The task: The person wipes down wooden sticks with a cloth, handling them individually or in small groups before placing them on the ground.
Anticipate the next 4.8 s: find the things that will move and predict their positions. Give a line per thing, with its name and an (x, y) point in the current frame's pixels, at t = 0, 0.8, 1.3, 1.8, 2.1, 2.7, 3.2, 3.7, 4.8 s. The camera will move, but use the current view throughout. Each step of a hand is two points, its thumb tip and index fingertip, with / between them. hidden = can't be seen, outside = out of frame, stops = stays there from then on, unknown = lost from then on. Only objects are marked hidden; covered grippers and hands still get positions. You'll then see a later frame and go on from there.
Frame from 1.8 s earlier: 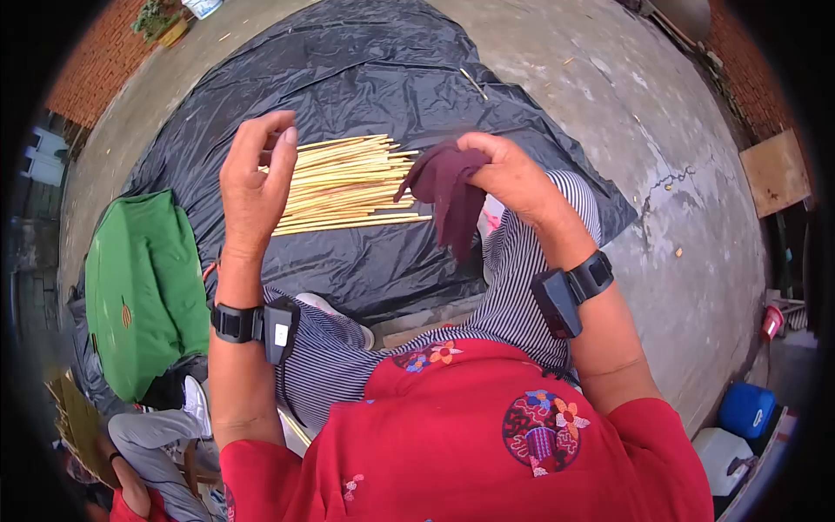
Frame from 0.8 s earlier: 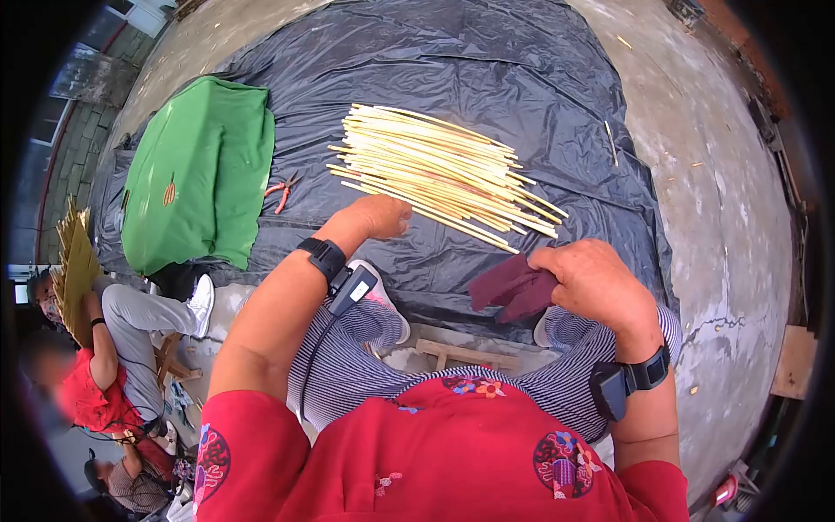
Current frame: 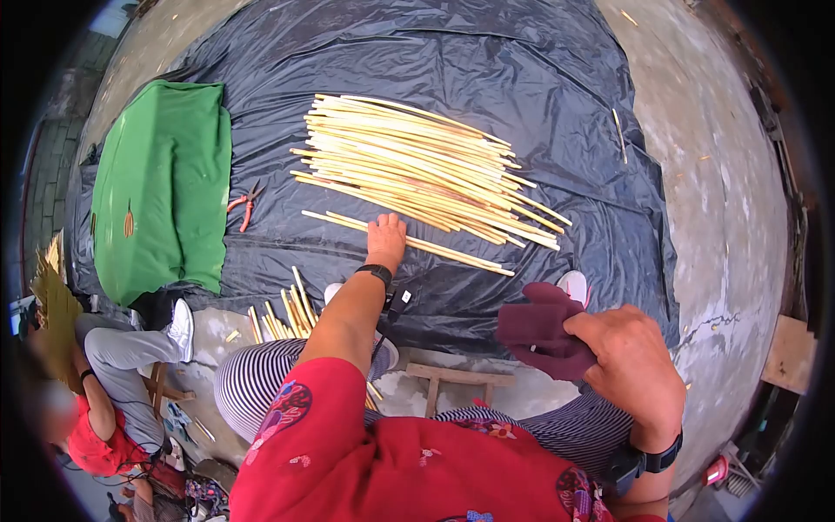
maroon cloth: (543, 330) (634, 276) (596, 187) (597, 121) (623, 120) (654, 164) (673, 154) (713, 175) (715, 203)
pair of pale wooden sticks: (408, 241) (470, 195) (531, 211) (577, 159) (575, 171) (593, 180) (599, 176) (622, 210) (600, 259)
left hand: (397, 234)/(397, 228) (546, 191)/(547, 201) (576, 258)/(590, 265) (608, 225)/(593, 231) (584, 234)/(574, 241) (599, 254)/(584, 236) (596, 253)/(578, 227) (605, 298)/(590, 278) (586, 347)/(577, 325)
right hand: (586, 352)/(578, 334) (675, 289)/(679, 237) (623, 234)/(591, 177) (657, 115)/(635, 76) (655, 117)/(614, 86) (678, 136)/(657, 126) (689, 146)/(668, 130) (767, 152)/(734, 135) (769, 203)/(759, 188)

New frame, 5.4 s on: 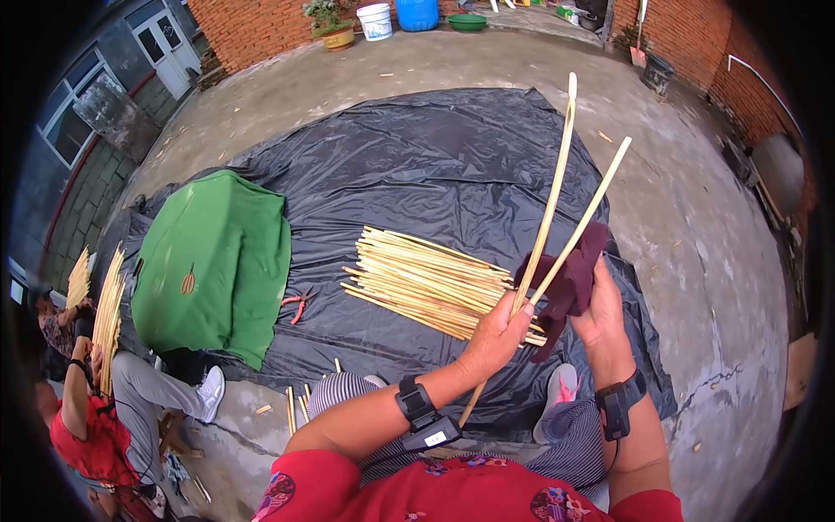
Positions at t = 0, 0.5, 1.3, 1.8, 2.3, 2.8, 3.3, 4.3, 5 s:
maroon cloth: (569, 277) (545, 281) (510, 274) (486, 272) (497, 266) (507, 259) (496, 280) (488, 284) (483, 290)
pair of pale wooden sticks: (532, 281) (526, 282) (514, 270) (489, 259) (506, 249) (473, 264) (503, 263) (492, 269) (500, 289)
left hand: (531, 310)/(528, 314) (531, 308)/(535, 307) (515, 312)/(514, 316) (500, 303)/(500, 288) (492, 294)/(514, 324) (478, 281)/(486, 297) (499, 308)/(500, 300) (506, 324)/(509, 320) (519, 326)/(521, 331)
right hand: (594, 250)/(576, 246) (551, 269)/(543, 262) (535, 240)/(527, 232) (488, 264)/(484, 254) (521, 244)/(504, 228) (520, 236)/(501, 223) (509, 243)/(506, 233) (490, 251)/(483, 239) (488, 259)/(487, 243)

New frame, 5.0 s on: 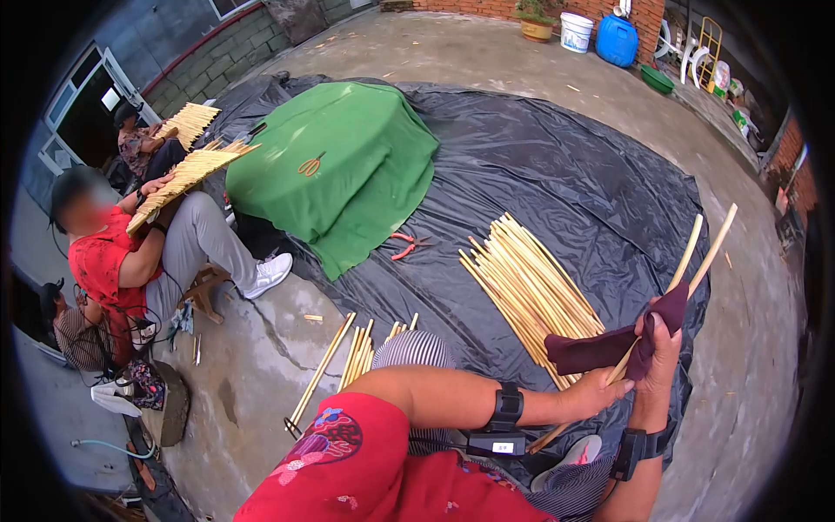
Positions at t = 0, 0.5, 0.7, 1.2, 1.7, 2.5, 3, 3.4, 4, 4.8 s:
maroon cloth: (633, 338) (668, 336) (653, 338) (654, 348) (609, 347) (616, 356) (621, 341) (647, 321) (631, 294) (646, 314)
pair of pale wooden sticks: (639, 345) (645, 364) (637, 364) (632, 382) (617, 353) (630, 355) (618, 344) (639, 340) (644, 294) (666, 323)
left hand: (631, 383)/(625, 388) (615, 404)/(606, 404) (633, 392)/(624, 395) (604, 423)/(593, 425) (619, 391)/(620, 390) (600, 342)/(602, 330) (598, 354)/(590, 342) (624, 364)/(615, 365) (625, 323)/(626, 331) (630, 362)/(621, 362)
right hand: (655, 315)/(654, 301) (689, 316)/(690, 301) (675, 315)/(674, 310) (687, 318)/(684, 304) (614, 338)/(626, 310) (624, 357)/(623, 348) (633, 345)/(633, 336) (659, 330)/(659, 301) (646, 326)/(652, 307) (677, 318)/(671, 307)

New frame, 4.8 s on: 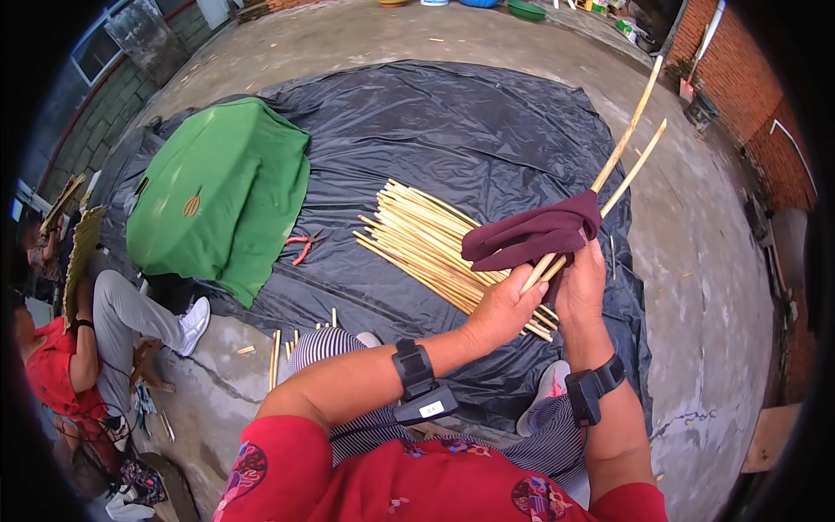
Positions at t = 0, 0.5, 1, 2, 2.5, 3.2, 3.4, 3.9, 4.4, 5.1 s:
maroon cloth: (544, 231) (560, 235) (588, 232) (656, 232) (506, 267) (522, 264) (564, 245) (602, 234) (593, 249) (536, 273)
pair of pale wooden sticks: (571, 232) (573, 242) (574, 265) (482, 249) (515, 239) (537, 249) (556, 276) (544, 277) (539, 275) (534, 262)
left hand: (545, 286)/(536, 289) (549, 306)/(547, 309) (538, 330)/(541, 328) (460, 303)/(461, 303) (487, 294)/(480, 278) (521, 312)/(509, 291) (516, 331)/(508, 312) (480, 300)/(470, 288) (464, 278)/(458, 268) (504, 283)/(497, 256)
right hand: (582, 223)/(572, 214) (595, 219)/(587, 209) (618, 213)/(610, 207) (681, 237)/(679, 220) (511, 257)/(518, 236) (529, 247)/(537, 238) (583, 222)/(591, 219) (626, 215)/(627, 217) (605, 231)/(608, 223) (521, 267)/(529, 250)

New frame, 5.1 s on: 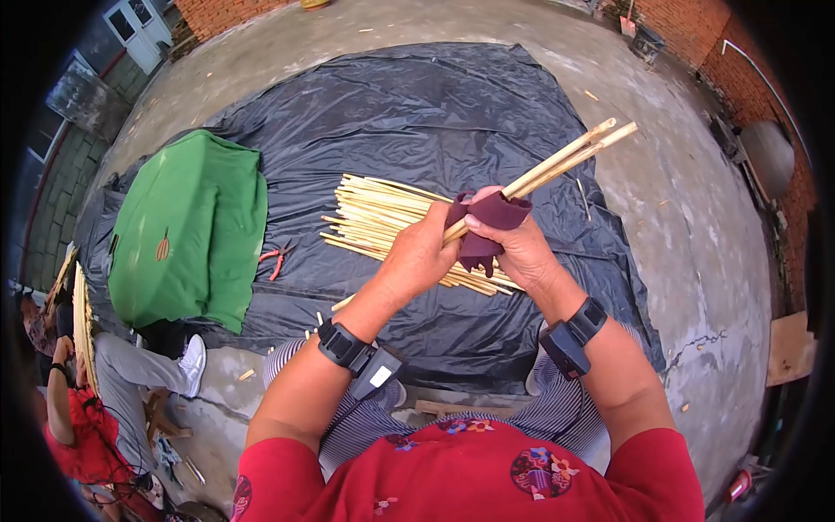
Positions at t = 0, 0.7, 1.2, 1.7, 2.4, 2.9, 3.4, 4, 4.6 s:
maroon cloth: (487, 222) (520, 215) (513, 228) (494, 247) (496, 248) (491, 258) (503, 263) (522, 268) (510, 288)
pair of pale wooden sticks: (485, 213) (459, 228) (458, 227) (426, 261) (398, 245) (427, 248) (433, 239) (431, 234) (449, 250)
left hand: (462, 242)/(448, 217) (447, 240)/(441, 218) (445, 236)/(440, 219) (448, 260)/(441, 256) (446, 243)/(432, 241) (460, 250)/(445, 247) (463, 246)/(443, 239) (452, 244)/(435, 234) (473, 258)/(451, 250)
right hand: (469, 219)/(475, 201) (513, 190)/(515, 184) (517, 181)/(514, 182) (501, 205)/(517, 176) (498, 209)/(497, 189) (477, 244)/(482, 223) (491, 250)/(490, 230) (508, 247)/(510, 226) (485, 263)/(493, 246)

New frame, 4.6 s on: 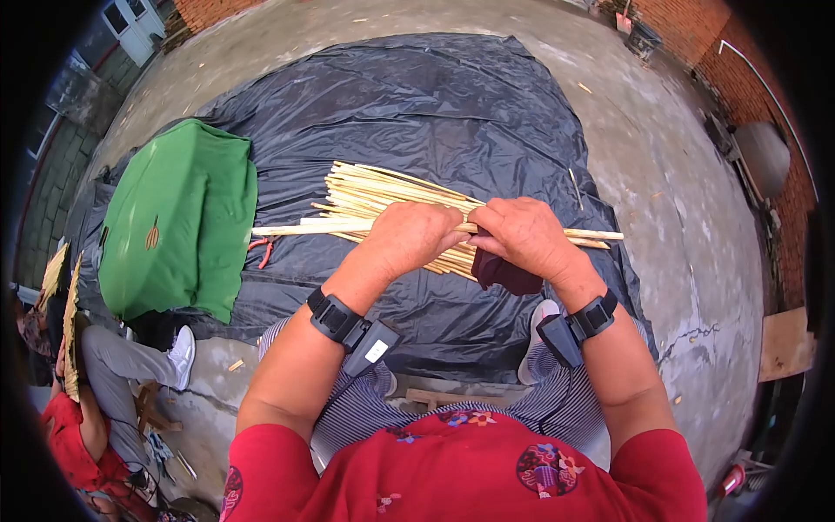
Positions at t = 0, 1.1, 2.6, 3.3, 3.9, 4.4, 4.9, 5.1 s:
maroon cloth: (504, 268) (514, 182) (546, 157) (550, 170) (562, 176) (576, 170) (508, 199) (499, 198)
pair of pale wooden sticks: (441, 228) (467, 186) (513, 187) (529, 188) (555, 207) (570, 215) (507, 223) (502, 226)
left hand: (465, 237)/(443, 229) (483, 178)/(486, 192) (520, 196)/(520, 207) (531, 220)/(532, 231) (540, 254)/(539, 261) (526, 236)/(517, 220) (495, 150)/(490, 140) (488, 139)/(490, 142)
right hand: (478, 242)/(486, 224) (563, 139)/(548, 132) (543, 150)/(543, 143) (535, 169)/(534, 155) (582, 149)/(577, 142) (575, 149)/(575, 140) (493, 190)/(487, 166) (482, 194)/(473, 171)

